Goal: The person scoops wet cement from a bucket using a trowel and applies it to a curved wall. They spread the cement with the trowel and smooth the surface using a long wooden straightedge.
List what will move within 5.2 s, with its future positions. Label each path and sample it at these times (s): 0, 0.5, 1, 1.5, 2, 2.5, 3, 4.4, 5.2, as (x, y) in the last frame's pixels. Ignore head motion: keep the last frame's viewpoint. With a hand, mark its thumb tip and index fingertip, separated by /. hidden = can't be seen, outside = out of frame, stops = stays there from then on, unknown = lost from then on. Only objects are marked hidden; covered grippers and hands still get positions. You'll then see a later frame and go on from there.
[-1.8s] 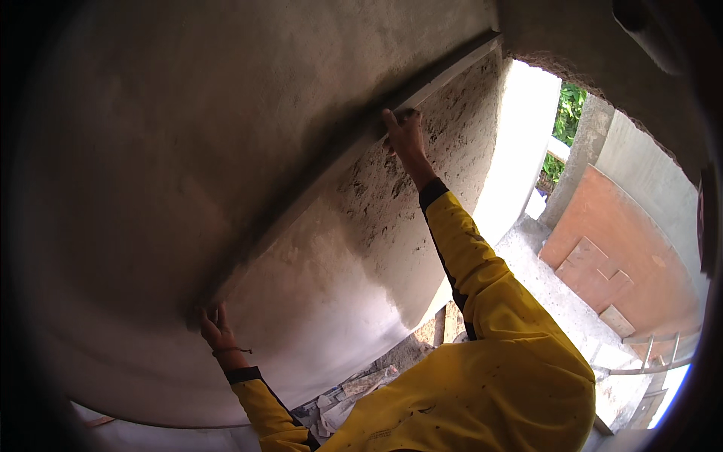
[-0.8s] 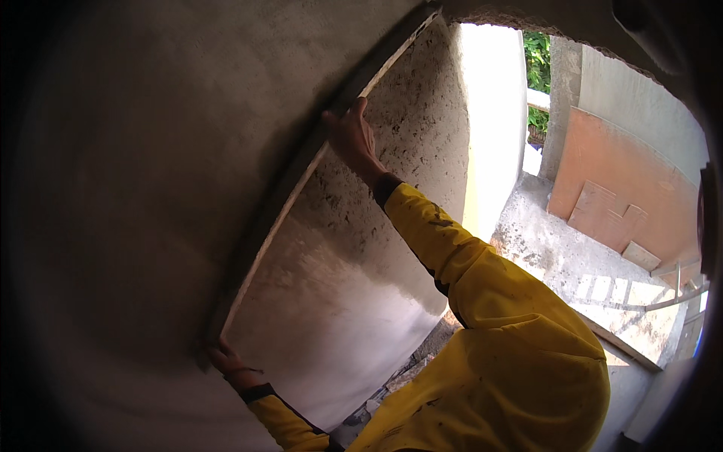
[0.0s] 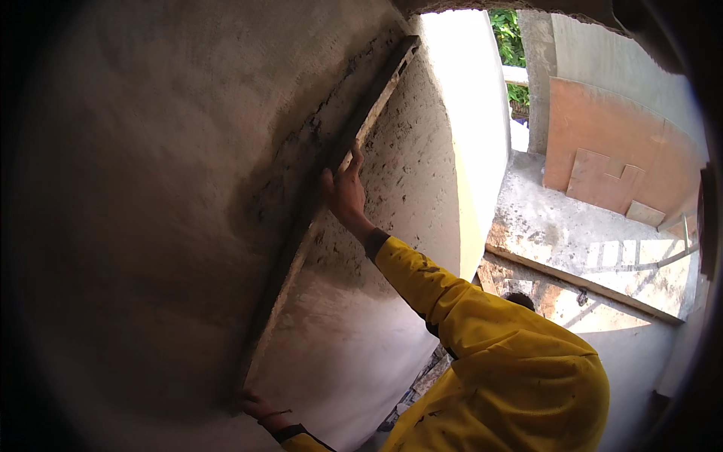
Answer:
long wooden straightedge: (305, 226) (233, 207) (329, 199) (228, 230) (215, 220) (306, 201) (336, 203) (411, 235) (411, 247)
left hand: (245, 391)/(233, 391) (245, 393)/(238, 394) (275, 377)/(265, 379) (256, 406)/(251, 400) (234, 395)/(234, 390) (264, 389)/(248, 387) (280, 378)/(274, 379) (337, 348)/(337, 346) (327, 362)/(331, 358)
right hand: (324, 174)/(356, 143) (240, 143)/(271, 92) (334, 164)/(357, 134) (232, 162)/(261, 106) (213, 137)/(246, 85) (316, 160)/(344, 127) (347, 173)/(371, 146) (432, 175)/(448, 169) (433, 192)/(447, 187)

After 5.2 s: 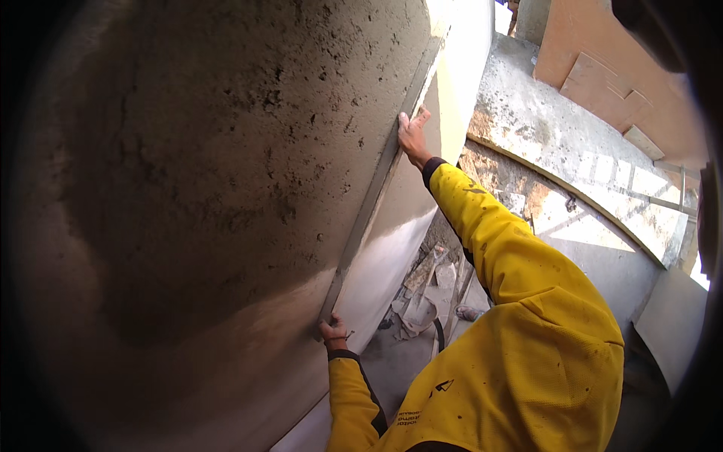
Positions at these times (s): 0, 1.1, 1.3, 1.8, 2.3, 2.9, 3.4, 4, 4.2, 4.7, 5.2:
long wooden straightedge: (378, 186) (378, 180) (342, 182) (376, 185) (443, 258) (393, 359) (374, 375) (355, 401) (365, 392) (385, 368) (401, 328)
left hand: (312, 324)/(315, 318) (320, 319)/(321, 315) (300, 340)/(302, 337) (317, 334)/(318, 329) (349, 353)/(353, 349) (279, 445)/(275, 430) outside (326, 404)/(315, 400) (342, 393)/(333, 392) (370, 377)/(365, 377) (387, 337)/(379, 340)
right hand: (401, 112)/(421, 102) (395, 100)/(420, 88) (361, 102)/(399, 78) (393, 120)/(420, 105) (478, 198)/(492, 193) (465, 279)/(461, 288) (465, 303)/(465, 296) (539, 336)/(543, 331) (537, 341)/(537, 334) (539, 354)/(539, 348) (537, 332)/(539, 325)

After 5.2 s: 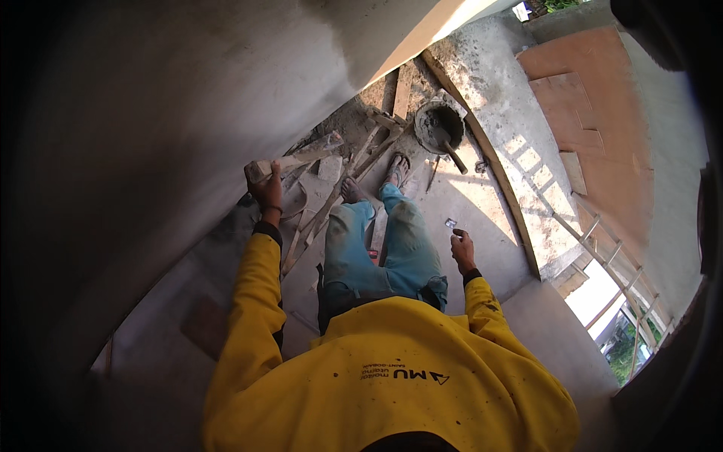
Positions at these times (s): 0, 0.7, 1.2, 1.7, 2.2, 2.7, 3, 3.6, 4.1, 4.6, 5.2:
long wooden straightedge: (291, 162) (325, 124) (325, 116) stops
left hand: (272, 162)/(259, 165) (315, 114)/(304, 114) (303, 100)/(288, 106) (331, 58)/(329, 48) (320, 52)/(323, 39) (358, 111)/(368, 104) (382, 187)/(399, 192) (382, 189)/(394, 193) (410, 195)/(409, 191) (438, 187)/(434, 178) (454, 176)/(448, 169)
right hand: (451, 235)/(452, 230) (435, 172)/(438, 163) (438, 162)/(443, 155) (430, 198)/(434, 194) (450, 215)/(455, 213) (332, 251)/(333, 260) (324, 237)/(330, 248) (360, 251)/(362, 254) (438, 275)/(438, 278) (522, 150)/(523, 146) (521, 113)/(522, 108)

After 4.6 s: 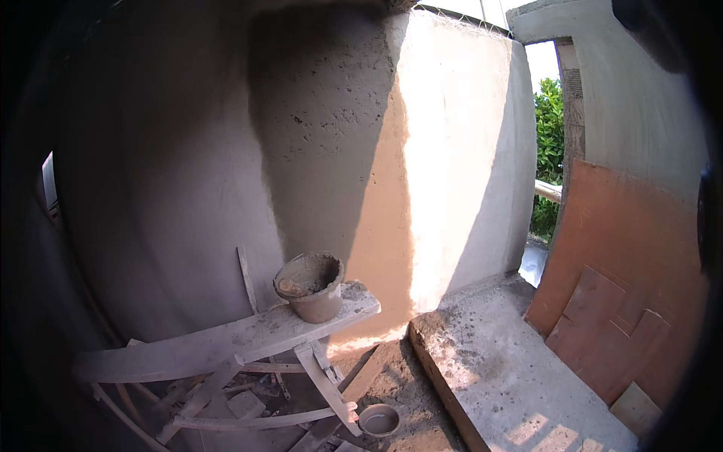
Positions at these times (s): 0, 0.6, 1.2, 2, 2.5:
left hand: (322, 445)/(324, 431) (358, 435)/(353, 423) (366, 443)/(363, 433) outside (335, 446)/(333, 441)
right hand: (495, 362)/(499, 359) (490, 311)/(492, 307) (502, 354)/(504, 345) (460, 400)/(453, 386) (305, 283)/(300, 271)

